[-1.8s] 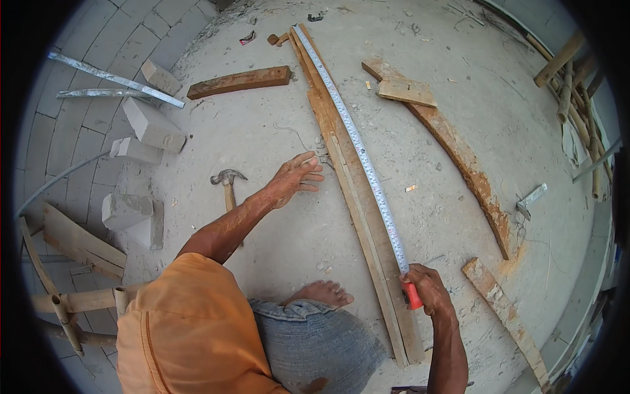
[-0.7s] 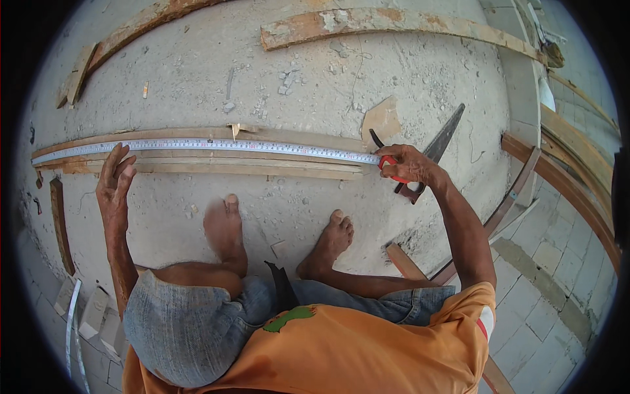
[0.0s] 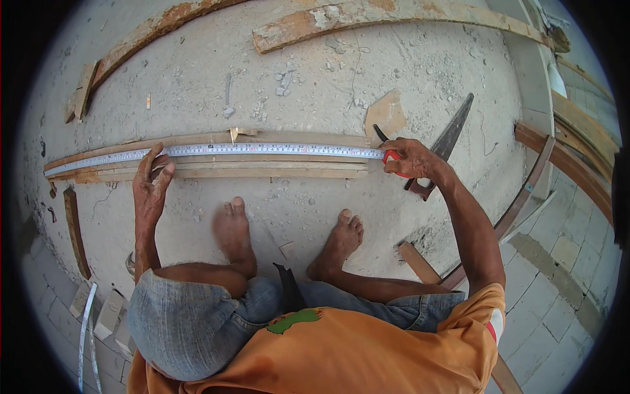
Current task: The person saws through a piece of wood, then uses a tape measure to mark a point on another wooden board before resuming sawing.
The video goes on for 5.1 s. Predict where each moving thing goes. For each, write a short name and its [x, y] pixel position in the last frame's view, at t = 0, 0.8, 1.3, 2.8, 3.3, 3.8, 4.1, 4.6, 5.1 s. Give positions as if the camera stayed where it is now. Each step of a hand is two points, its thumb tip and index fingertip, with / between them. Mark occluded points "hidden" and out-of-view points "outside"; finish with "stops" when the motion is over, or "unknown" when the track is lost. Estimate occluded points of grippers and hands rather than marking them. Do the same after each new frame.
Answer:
left hand: [172, 163]/[161, 143] [188, 167]/[175, 146] [192, 169]/[182, 152] stops

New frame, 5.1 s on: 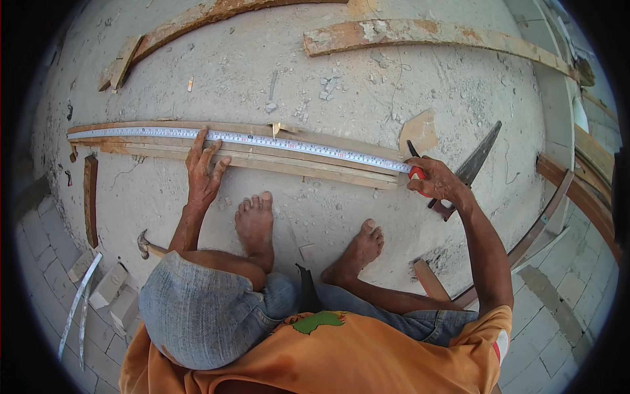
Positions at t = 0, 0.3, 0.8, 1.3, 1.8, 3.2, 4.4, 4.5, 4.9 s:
left hand: [227, 157]/[219, 139] [226, 157]/[218, 140] [226, 158]/[218, 140] [263, 156]/[257, 131] [318, 165]/[323, 149] [329, 157]/[330, 142] [330, 160]/[329, 144] stops

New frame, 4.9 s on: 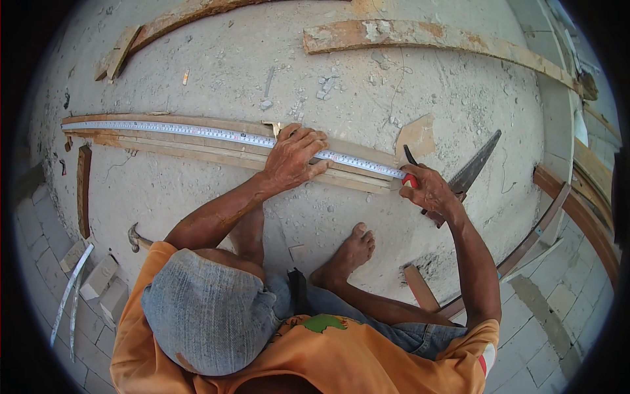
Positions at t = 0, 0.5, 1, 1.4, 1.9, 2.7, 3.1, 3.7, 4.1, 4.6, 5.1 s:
red tape measure: [409, 180] [409, 181] [411, 180] [417, 183] [423, 186] [443, 134] [448, 127] [447, 140] [448, 140] [468, 123] [450, 133]
long grooved wooden beam: [236, 148] [236, 148] [236, 148] [236, 148] [236, 148] [220, 135] [212, 129] [193, 129] [191, 129] [188, 140] [196, 139]
left hand: [327, 162]/[325, 145] [326, 161]/[323, 143] [328, 161]/[324, 143] [334, 163]/[332, 144] [305, 173]/[298, 154] [195, 134]/[200, 142] [189, 126]/[191, 129] [196, 132]/[199, 132] [197, 132]/[201, 132] [190, 148]/[196, 136] [196, 147]/[201, 139]
right hand: [404, 190]/[404, 172] [402, 188]/[404, 172] [407, 187]/[405, 169] [408, 189]/[407, 172] [415, 192]/[412, 178] [435, 138]/[436, 119] [444, 130]/[451, 108] [440, 139]/[439, 126] [440, 137]/[436, 125] [459, 128]/[460, 109] [441, 134]/[440, 117]

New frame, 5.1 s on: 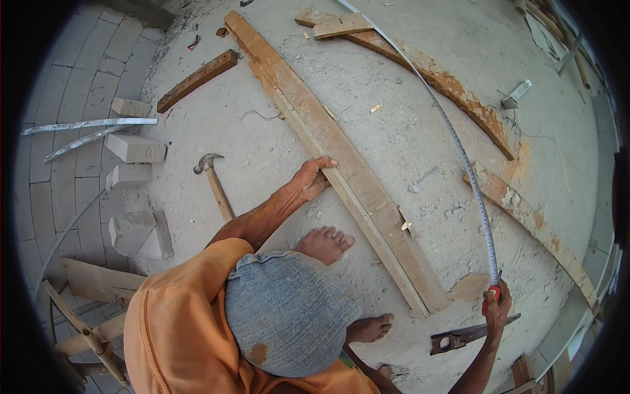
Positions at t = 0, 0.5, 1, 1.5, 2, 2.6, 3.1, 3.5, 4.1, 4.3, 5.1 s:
red tape measure: [493, 295] [479, 277] [477, 270] [478, 278] stops
long grooved wooden beam: [337, 155] [354, 167] [351, 165] [346, 167] [346, 171] [343, 154] [332, 142] [330, 147] [319, 144] [321, 138] [376, 200]
left hand: [333, 161]/[337, 156] [338, 154]/[337, 154] [338, 155]/[337, 155] [335, 157]/[336, 155] [327, 161]/[336, 154] [344, 160]/[351, 155] [316, 139]/[338, 152] [299, 91]/[316, 100] [289, 102]/[325, 102] [318, 101]/[335, 89] [315, 106]/[340, 103]
right hand: [488, 292]/[495, 279] [472, 275]/[485, 263] [468, 268]/[488, 255] [411, 271]/[433, 251] [408, 283]/[430, 274] [417, 286]/[437, 275] [417, 285]/[426, 280] [409, 294]/[430, 289] [398, 322]/[427, 287] [392, 328]/[419, 289] [423, 311]/[459, 286]

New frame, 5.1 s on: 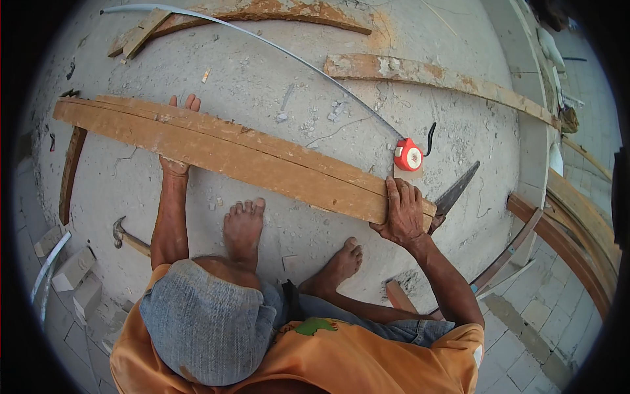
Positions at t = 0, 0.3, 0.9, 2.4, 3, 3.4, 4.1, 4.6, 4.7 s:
long grooved wooden beam: [241, 155] [239, 158] [196, 128] [176, 121] stops
left hand: [154, 116]/[176, 95] [151, 127]/[172, 99] [171, 116]/[180, 105] [166, 315]/[197, 312] unknown
right hand: [376, 217]/[390, 174] [373, 216]/[388, 172] [364, 212]/[376, 174] [423, 293]/[418, 302] [456, 386]/[454, 380] [490, 362]/[488, 354] [512, 360]/[508, 348] [536, 305]/[528, 307] [544, 271]/[536, 273]

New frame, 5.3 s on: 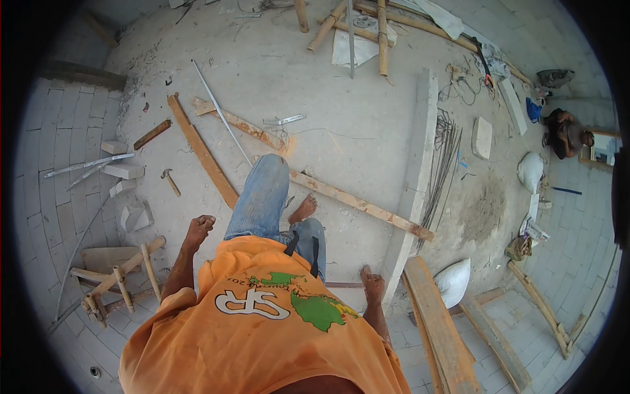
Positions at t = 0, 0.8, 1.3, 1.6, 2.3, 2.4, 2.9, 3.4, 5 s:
left hand: [214, 216]/[214, 219] [277, 131]/[275, 137] [328, 80]/[324, 86] [335, 85]/[329, 91] [379, 129]/[373, 134] [382, 136]/[377, 141] [376, 135]/[373, 140] [357, 148]/[357, 154] [347, 174]/[349, 178]
right hand: [371, 269]/[371, 270] [378, 236]/[380, 240] [394, 218]/[393, 223] [415, 195]/[414, 200] [465, 147]/[462, 150] [466, 140]/[464, 143] [468, 133]/[468, 135] [458, 120]/[458, 122] [412, 83]/[413, 83]

